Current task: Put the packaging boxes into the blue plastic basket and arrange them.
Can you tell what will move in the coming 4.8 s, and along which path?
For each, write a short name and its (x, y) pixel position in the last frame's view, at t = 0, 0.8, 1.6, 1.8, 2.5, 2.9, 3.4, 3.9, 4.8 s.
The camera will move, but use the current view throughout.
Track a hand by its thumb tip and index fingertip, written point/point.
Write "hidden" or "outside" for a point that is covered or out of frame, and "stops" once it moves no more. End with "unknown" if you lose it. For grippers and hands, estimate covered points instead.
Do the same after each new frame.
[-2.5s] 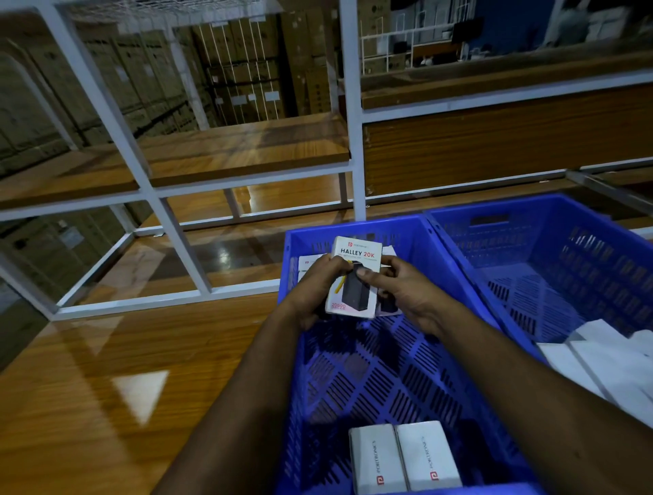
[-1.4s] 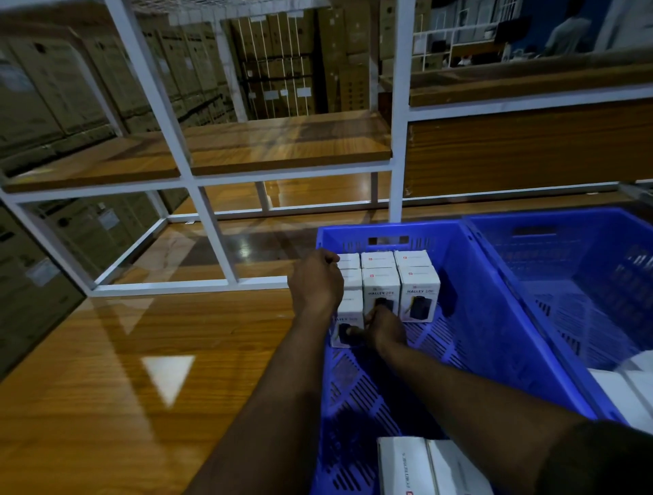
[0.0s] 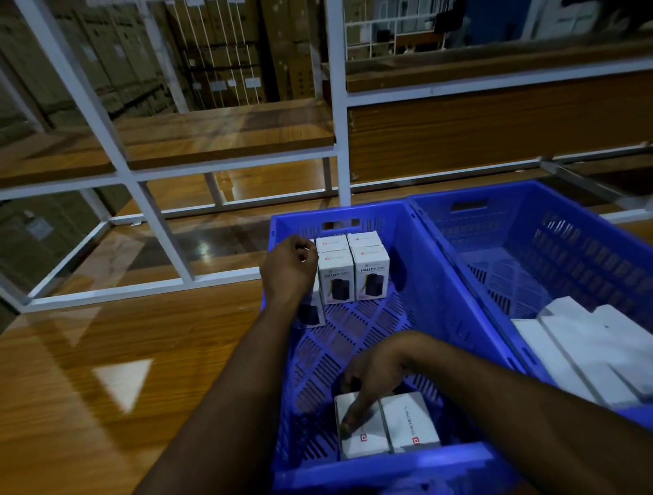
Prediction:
white Halley 20K power bank box: (361, 427) (338, 370) (358, 259) (350, 253) (337, 257) (337, 262) (342, 270) (353, 292) (336, 290)
left hand: (312, 246)/(311, 248) (335, 259)/(333, 262) (354, 261)/(353, 256) (338, 251)/(352, 256) (318, 228)/(343, 244) (332, 241)/(326, 245) (365, 265)/(324, 255) (307, 268)/(299, 255) (307, 269)/(310, 257)
right hand: (337, 426)/(357, 417) (325, 339)/(338, 319) (389, 217)/(371, 244) (378, 227)/(359, 244) (363, 250)/(355, 234) (367, 251)/(375, 234) (348, 281)/(365, 261) (363, 305)/(370, 284) (354, 310)/(362, 301)

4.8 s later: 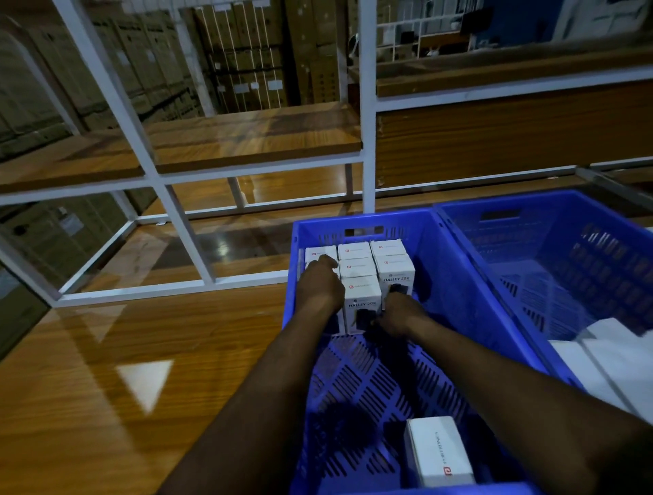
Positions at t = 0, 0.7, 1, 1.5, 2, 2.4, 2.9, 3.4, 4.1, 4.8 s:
white Halley 20K power bank box: (362, 304) (377, 305) stops
white Halley 20K power bank box: (439, 452) (440, 446) (429, 399) (406, 325) (403, 297) (396, 277) (392, 268) (395, 273) (388, 265) (392, 261)
left hand: (329, 277)/(332, 265) (365, 289)/(363, 289) (371, 301)/(371, 295) (403, 337)/(395, 305) (398, 291)/(384, 280) (390, 276)/(369, 250) (371, 246)/(383, 270) (379, 258)/(388, 262) (355, 239)/(384, 267) (372, 274)/(377, 253)
right hand: (377, 322)/(385, 312) (403, 433)/(427, 432) (404, 346)/(425, 352) (404, 278)/(412, 259) (428, 251)/(405, 283) (418, 249)/(412, 265) (384, 277)/(409, 253) (406, 260)/(405, 268) (396, 293)/(400, 248) (408, 254)/(401, 255)

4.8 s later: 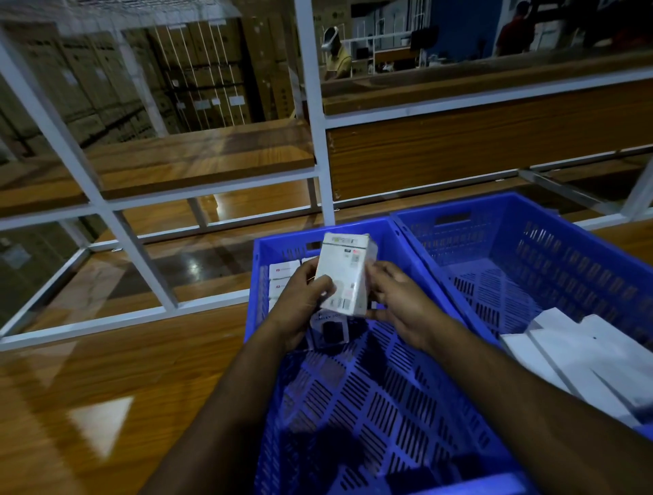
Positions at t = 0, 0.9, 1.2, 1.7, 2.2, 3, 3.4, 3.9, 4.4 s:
white Halley 20K power bank box: (346, 274) (342, 277) (351, 290) (369, 296) (363, 306) (364, 308) (365, 314) stops
left hand: (331, 287)/(336, 266) (312, 254)/(342, 261) (326, 267)/(345, 270) (318, 288)/(306, 284) (333, 307)/(314, 296) (321, 301)/(304, 283) (319, 288)/(291, 270) (327, 288)/(306, 268) (332, 284)/(315, 266)
right hand: (363, 265)/(358, 265) (345, 274)/(354, 256) (339, 310)/(363, 271) (351, 320)/(387, 295) (357, 324)/(378, 308) (380, 311)/(385, 304) (368, 266)/(379, 260) (341, 278)/(355, 254) (334, 275)/(346, 254)

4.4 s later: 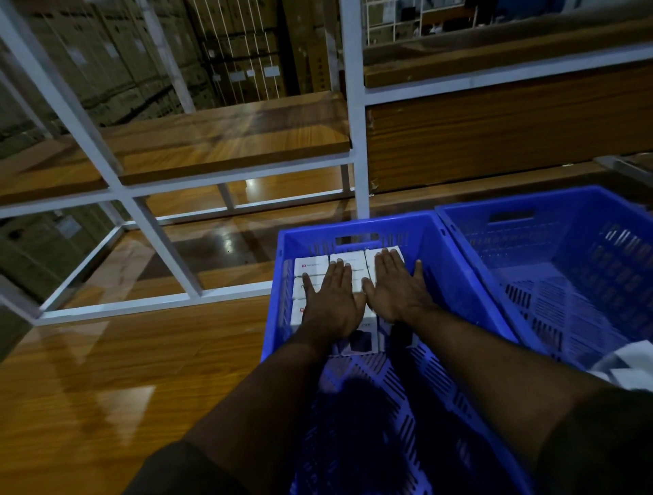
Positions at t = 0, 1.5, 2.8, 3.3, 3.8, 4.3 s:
long white carton: (633, 357) (633, 357) (633, 357) outside (626, 347) (590, 269)
left hand: (363, 289)/(344, 265) (427, 278)/(412, 249) (598, 341)/(570, 314) (583, 340)/(545, 319) (599, 311)/(556, 303) (601, 257)/(590, 269)
right hand: (365, 278)/(381, 253) (434, 273)/(444, 238) (635, 330)/outside (615, 356)/(606, 348) (609, 287)/(617, 284) (619, 228)/(591, 239)

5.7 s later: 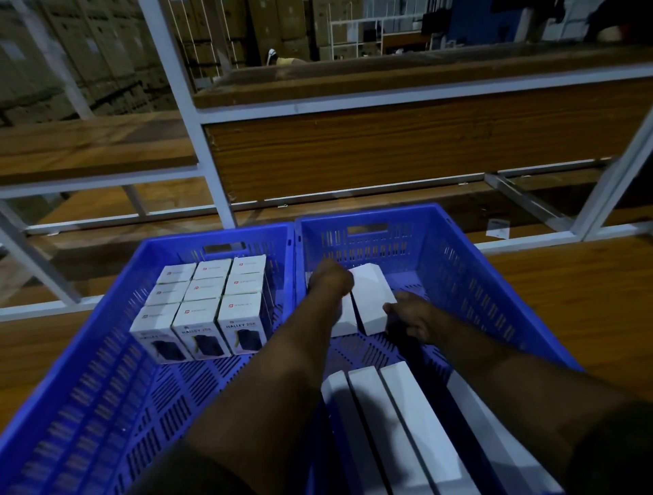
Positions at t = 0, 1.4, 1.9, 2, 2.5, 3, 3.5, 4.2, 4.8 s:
long white carton: (372, 297) (380, 295) (378, 302) (379, 306) (396, 304) stops
long white carton: (425, 427) (425, 427) (425, 427) (425, 427) (426, 432) (429, 382) (404, 302) (382, 285) (405, 303)
left hand: (341, 281)/(334, 276) (366, 312)/(360, 264) (367, 307)/(360, 271) (368, 307)/(360, 274) (375, 325)/(364, 292) (379, 312)/(365, 277) (392, 292)/(375, 289) (381, 278)/(405, 289) (357, 265)/(372, 289)
right hand: (383, 308)/(383, 303) (373, 334)/(371, 309) (378, 335)/(376, 314) (378, 334)/(381, 313) (383, 390)/(389, 373) (409, 331)/(413, 327) (425, 261)/(420, 266) (403, 254)/(383, 266) (391, 265)/(382, 281)

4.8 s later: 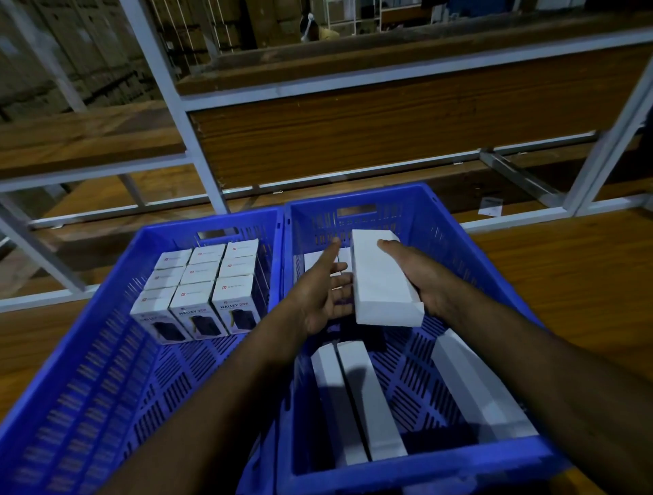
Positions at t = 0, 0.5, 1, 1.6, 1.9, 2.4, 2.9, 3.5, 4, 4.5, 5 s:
long white carton: (385, 278) (363, 276) (359, 270) (400, 273) (396, 271) (391, 269) (392, 269) (407, 290) stops
long white carton: (477, 388) (477, 388) (477, 388) (477, 388) (477, 388) (477, 388) (477, 388) (480, 390) (398, 327) (378, 272) (366, 247)
left hand: (340, 243)/(356, 267) (342, 265)/(355, 273) (337, 262)/(337, 266) (345, 268)/(322, 255) (346, 270)/(326, 257) (347, 271)/(327, 258) (359, 274)/(350, 269) (377, 287)/(367, 293) (369, 279)/(348, 269) (374, 266)/(369, 276) (341, 252)/(366, 267)
right hand: (372, 242)/(366, 259) (380, 238)/(369, 253) (361, 277)/(363, 282) (400, 277)/(407, 272) (401, 288)/(414, 274) (397, 296)/(407, 280) (398, 291)/(410, 279) (431, 354)/(444, 338) (393, 284)/(400, 280) (399, 232)/(392, 236) (389, 222)/(374, 228)

